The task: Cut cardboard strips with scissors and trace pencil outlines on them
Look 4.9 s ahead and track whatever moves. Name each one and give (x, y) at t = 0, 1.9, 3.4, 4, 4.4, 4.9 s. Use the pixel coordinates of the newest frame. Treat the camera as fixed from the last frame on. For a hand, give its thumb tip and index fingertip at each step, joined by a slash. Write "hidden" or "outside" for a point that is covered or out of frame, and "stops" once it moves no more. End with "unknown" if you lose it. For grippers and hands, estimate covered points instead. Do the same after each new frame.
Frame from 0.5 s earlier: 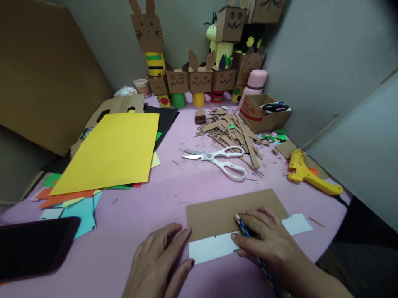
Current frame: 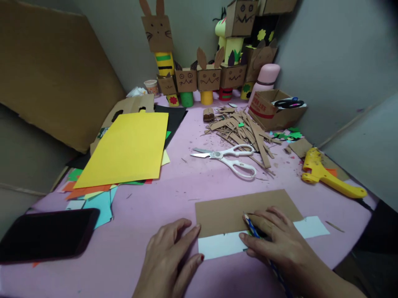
blue pencil: (269, 258) (271, 243) (271, 244) (270, 245) (273, 246) (273, 248)
left hand: (198, 253)/(200, 226) (168, 232)/(168, 200) (184, 264)/(176, 228) (207, 257)/(208, 213) (239, 244)/(236, 203) (225, 251)/(227, 208)
right hand: (251, 243)/(242, 239) (248, 246)/(242, 218) (248, 248)/(242, 218) (246, 249)/(242, 219) (245, 250)/(241, 218) (245, 253)/(241, 218)

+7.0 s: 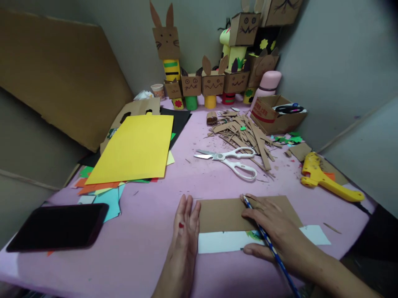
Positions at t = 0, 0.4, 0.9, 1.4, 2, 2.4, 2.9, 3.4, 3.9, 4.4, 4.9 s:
blue pencil: (271, 245) (270, 244) (270, 245) (269, 244) (269, 245) (271, 245) (280, 276) (275, 276) (276, 276) (276, 276) (290, 276)
white paper strip: (260, 239) (260, 239) (260, 239) (261, 239) (260, 238) (259, 237) (269, 231) (269, 231) (269, 231) (269, 231) (262, 236)
left hand: (181, 220)/(184, 198) (184, 220)/(186, 199) (196, 255)/(194, 225) (199, 257)/(200, 232) (222, 247)/(226, 215) (223, 244)/(226, 216) stops
right hand: (246, 245)/(241, 217) (246, 246)/(242, 218) (246, 245)/(241, 216) (245, 244)/(241, 216) (245, 245)/(241, 216) (245, 247)/(241, 215) (246, 244)/(239, 253) (245, 243)/(237, 252) (243, 244)/(237, 253) (245, 244)/(238, 253) (267, 260)/(258, 250)

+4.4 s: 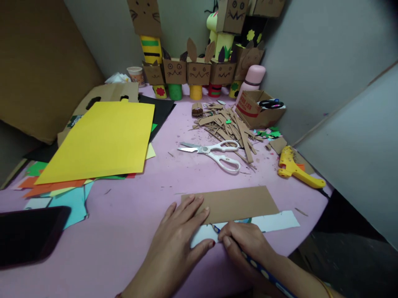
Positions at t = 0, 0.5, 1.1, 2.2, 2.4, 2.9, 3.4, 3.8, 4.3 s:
blue pencil: (256, 264) (267, 262) (287, 272) (310, 267) (308, 267) (305, 263) (303, 264) (299, 261) (287, 259)
white paper strip: (250, 223) (244, 227) (252, 229) (268, 224) stops
left hand: (205, 238)/(209, 209) (208, 239)/(209, 208) (199, 226)/(207, 208) (205, 236)/(207, 206) (206, 236)/(208, 205) (207, 236)/(208, 206) (210, 234)/(211, 206) stops
right hand: (227, 237)/(221, 247) (248, 249)/(240, 241) (261, 251)/(251, 246) (278, 246)/(267, 241) (278, 243)/(267, 239) (281, 245)/(266, 239) (284, 245)/(267, 239) (284, 240)/(265, 236) (285, 239)/(267, 235)

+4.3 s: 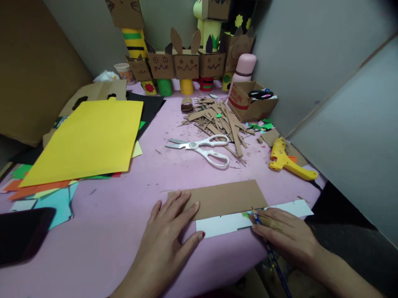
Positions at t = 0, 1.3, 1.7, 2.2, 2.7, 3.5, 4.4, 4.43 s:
blue pencil: (272, 254) (269, 253) (270, 253) (295, 253) (282, 259) stops
white paper strip: (254, 219) (253, 217) (253, 217) (258, 210) stops
left hand: (195, 230)/(198, 205) (198, 230)/(198, 204) (203, 229)/(210, 210) stops
right hand: (270, 234)/(253, 231) (268, 232)/(253, 229) (268, 230)/(252, 227) (248, 217)/(243, 227) (239, 224)/(240, 241) (238, 225)/(238, 240) stops

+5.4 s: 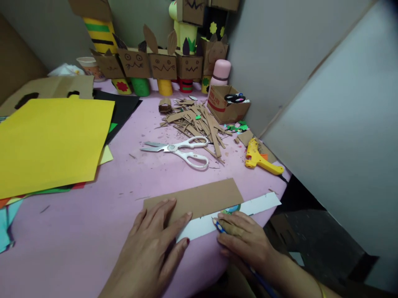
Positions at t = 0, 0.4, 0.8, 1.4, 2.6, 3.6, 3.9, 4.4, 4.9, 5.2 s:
blue pencil: (243, 259) (252, 262) (274, 259) (280, 255) (282, 238) (281, 234) stops
white paper strip: (233, 214) (238, 216) (251, 215) (256, 211) (255, 208) stops
left hand: (184, 240)/(192, 216) (184, 238)/(191, 215) (185, 241)/(190, 216) (186, 242)/(190, 216) (205, 229)/(201, 207) (203, 227)/(201, 208) stops
right hand: (222, 249)/(217, 241) (231, 248)/(225, 242) (246, 242)/(241, 237) (250, 238)/(244, 234) (258, 221)/(251, 215) (255, 206)/(250, 210) stops

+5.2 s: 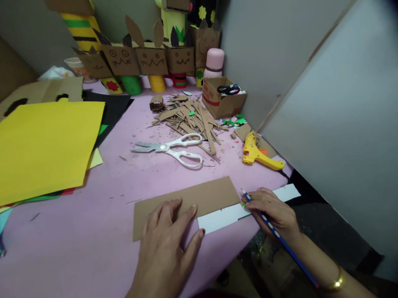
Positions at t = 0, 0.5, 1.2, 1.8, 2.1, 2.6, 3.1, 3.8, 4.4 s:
left hand: (195, 229)/(195, 209) (196, 230)/(195, 208) (196, 230)/(193, 208) (196, 229)/(202, 208) (197, 229)/(206, 212) (201, 231)/(207, 214) (199, 229)/(199, 199) (198, 228)/(201, 202) (199, 229)/(201, 204)

